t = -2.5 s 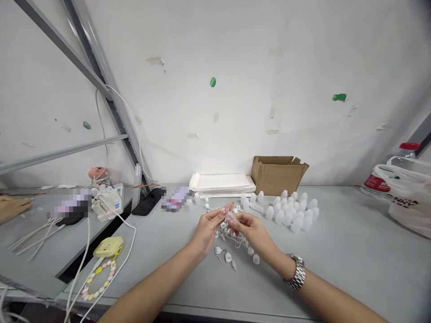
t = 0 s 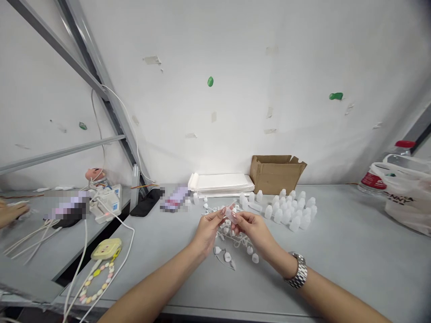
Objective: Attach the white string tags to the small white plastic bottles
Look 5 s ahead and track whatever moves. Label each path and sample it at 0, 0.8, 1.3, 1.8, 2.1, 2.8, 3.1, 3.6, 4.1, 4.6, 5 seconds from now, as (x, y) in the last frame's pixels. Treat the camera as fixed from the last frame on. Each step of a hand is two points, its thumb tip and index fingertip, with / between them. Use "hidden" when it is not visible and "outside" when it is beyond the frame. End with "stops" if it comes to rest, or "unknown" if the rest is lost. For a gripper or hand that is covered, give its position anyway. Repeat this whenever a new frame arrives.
small translucent white bottle: (228, 214) (220, 207) (210, 207) (218, 208) (226, 216) (226, 218) (226, 218) (225, 217) (228, 220) (227, 218) (222, 214)
white round tag with string: hidden hidden (233, 229) (243, 203) (237, 212) (237, 215) (236, 215) (234, 216) (236, 219) (234, 216) (230, 209)
left hand: (226, 208)/(234, 210) (215, 202)/(220, 199) (209, 200)/(211, 199) (224, 211)/(220, 201) (229, 220)/(230, 209) (227, 221)/(232, 208) (228, 222)/(232, 207) (227, 220)/(231, 206) (227, 222)/(237, 213) (227, 222)/(234, 210) (222, 213)/(228, 204)
right hand: (232, 214)/(232, 225) (234, 209)/(229, 214) (233, 235)/(232, 234) (243, 203)/(243, 203) (238, 213)/(236, 211) (239, 212)/(242, 222) (239, 216)/(239, 219) (239, 215)/(233, 214) (238, 211)/(239, 223) (234, 217)/(237, 226) (244, 198)/(242, 211)

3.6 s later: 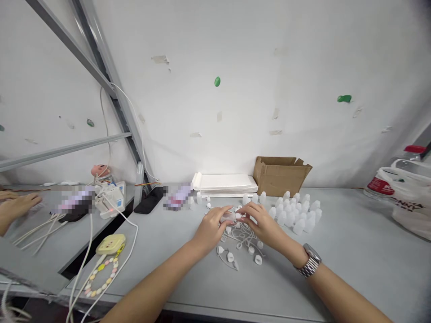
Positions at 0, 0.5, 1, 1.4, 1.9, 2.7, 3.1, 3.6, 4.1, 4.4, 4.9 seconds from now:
small translucent white bottle: (228, 217) (232, 220) (230, 218) (226, 214) (220, 210) (230, 216) (232, 218) (231, 219) (233, 221) (234, 221) (232, 215)
white round tag with string: (238, 216) (239, 220) (237, 217) (233, 209) (227, 208) (236, 213) (238, 214) (237, 216) (238, 218) (238, 219) (237, 212)
left hand: (231, 220)/(235, 207) (230, 222)/(240, 213) (231, 222)/(237, 210) (226, 213)/(232, 204) (223, 205)/(223, 198) (235, 220)/(236, 209) (234, 220)/(238, 210) (235, 222)/(239, 211) (235, 225)/(240, 214) (233, 224)/(240, 214) (232, 219)/(233, 205)
right hand: (242, 215)/(237, 215) (241, 212)/(242, 224) (237, 218)/(240, 227) (249, 199)/(246, 212) (248, 201)/(242, 211) (247, 203)/(250, 216) (245, 204)/(248, 219) (244, 206)/(250, 222) (242, 211)/(249, 224) (241, 211)/(248, 225) (243, 208)/(244, 217)

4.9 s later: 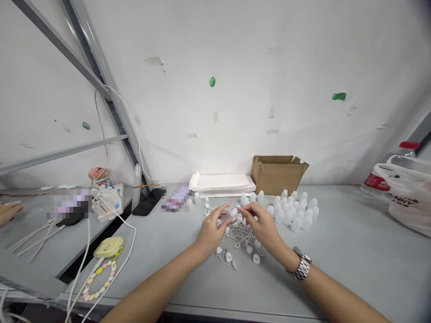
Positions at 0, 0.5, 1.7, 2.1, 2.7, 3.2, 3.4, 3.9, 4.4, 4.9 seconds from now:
small translucent white bottle: (230, 215) (232, 204) (224, 194) stops
white round tag with string: (234, 212) (236, 201) hidden hidden hidden hidden hidden hidden hidden hidden
small translucent white bottle: (270, 211) hidden hidden (269, 213) (255, 204) (240, 211) (237, 212) (241, 208) (237, 212) (228, 221)
thin white string: hidden hidden hidden (217, 214) (221, 206) (219, 201) (221, 206) (222, 210) (213, 211) (216, 210)
left hand: (230, 219)/(231, 205) (229, 216)/(228, 202) (217, 215)/(219, 212) (218, 215)/(219, 214) (217, 209)/(220, 210) (217, 204)/(218, 202) (221, 206)/(222, 208) (225, 209)/(226, 211) (212, 204)/(212, 204) (225, 208)/(225, 208)
right hand: (240, 208)/(242, 216) (240, 196)/(240, 200) (265, 198)/(263, 196) (268, 211)/(271, 211) (251, 204)/(256, 204) (238, 215)/(239, 212) (237, 217)/(238, 215) (241, 210)/(237, 212) (236, 217)/(238, 218) (228, 226)/(229, 224)

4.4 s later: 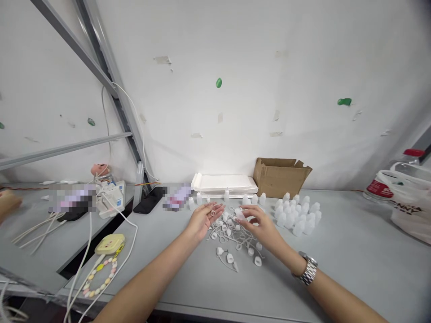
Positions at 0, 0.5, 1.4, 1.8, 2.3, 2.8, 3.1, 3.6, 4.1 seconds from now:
small translucent white bottle: (240, 214) (230, 222) (235, 223) (234, 219) (232, 218) (236, 221) (233, 220) (232, 223) (233, 218)
thin white string: (215, 212) (218, 211) (221, 213) (217, 211) (224, 208) (218, 215) (221, 213) (223, 215) (226, 216)
left hand: (214, 205)/(214, 204) (228, 208)/(227, 209) (232, 212)/(232, 214) (229, 210)/(230, 210) (228, 208)/(233, 211) (233, 212)/(239, 215) (229, 208)/(236, 213) (231, 209)/(239, 214) (228, 208)/(235, 208)
right hand: (238, 218)/(240, 219) (230, 227)/(231, 225) (236, 226)/(234, 227) (237, 224)/(233, 218) (231, 222)/(231, 227) (232, 226)/(237, 232) (231, 222)/(232, 228) (233, 225)/(235, 232) (231, 222)/(234, 223)

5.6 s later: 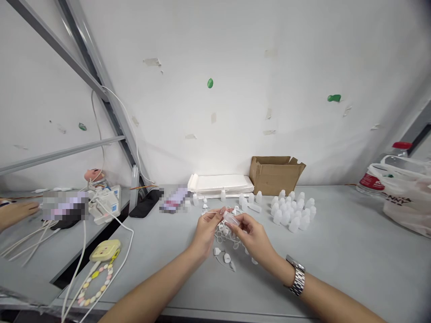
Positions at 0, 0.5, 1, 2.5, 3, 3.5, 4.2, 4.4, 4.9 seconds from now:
small translucent white bottle: (230, 219) (230, 220) (231, 221) (227, 212) (206, 205) (206, 207) (227, 221) (230, 224) (227, 221)
thin white string: (218, 214) (218, 214) (224, 205) hidden hidden hidden hidden hidden hidden
white round tag with string: (247, 250) (247, 250) (247, 250) (247, 250) (247, 250) (246, 246) (236, 213) (236, 219) (235, 218)
left hand: (224, 209)/(229, 212) (227, 210)/(234, 213) (225, 207)/(235, 209) (230, 214)/(234, 206) (206, 201)/(207, 197) (207, 199)/(209, 199) (235, 226)/(234, 217) (237, 229)/(237, 220) (231, 225)/(235, 214)
right hand: (229, 223)/(232, 226) (230, 222)/(232, 232) (234, 219)/(227, 231) (232, 217)/(232, 231) (236, 230)/(232, 230) (248, 251)/(244, 241) (242, 211)/(242, 216) (240, 213)/(242, 219) (237, 219)/(236, 214)

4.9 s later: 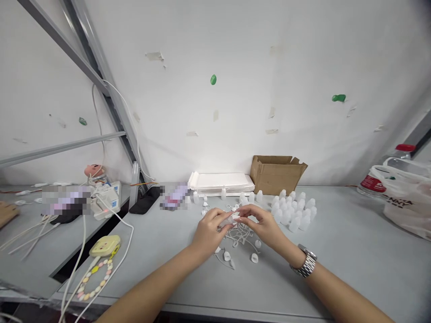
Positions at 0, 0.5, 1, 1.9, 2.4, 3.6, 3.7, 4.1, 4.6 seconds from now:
right hand: (238, 218)/(237, 212) (241, 219)/(234, 221) (239, 221)/(233, 219) (239, 219)/(239, 226) (241, 208)/(245, 223) (246, 206)/(248, 214) (246, 205)/(249, 214) (244, 208)/(248, 218) (244, 209)/(247, 217)

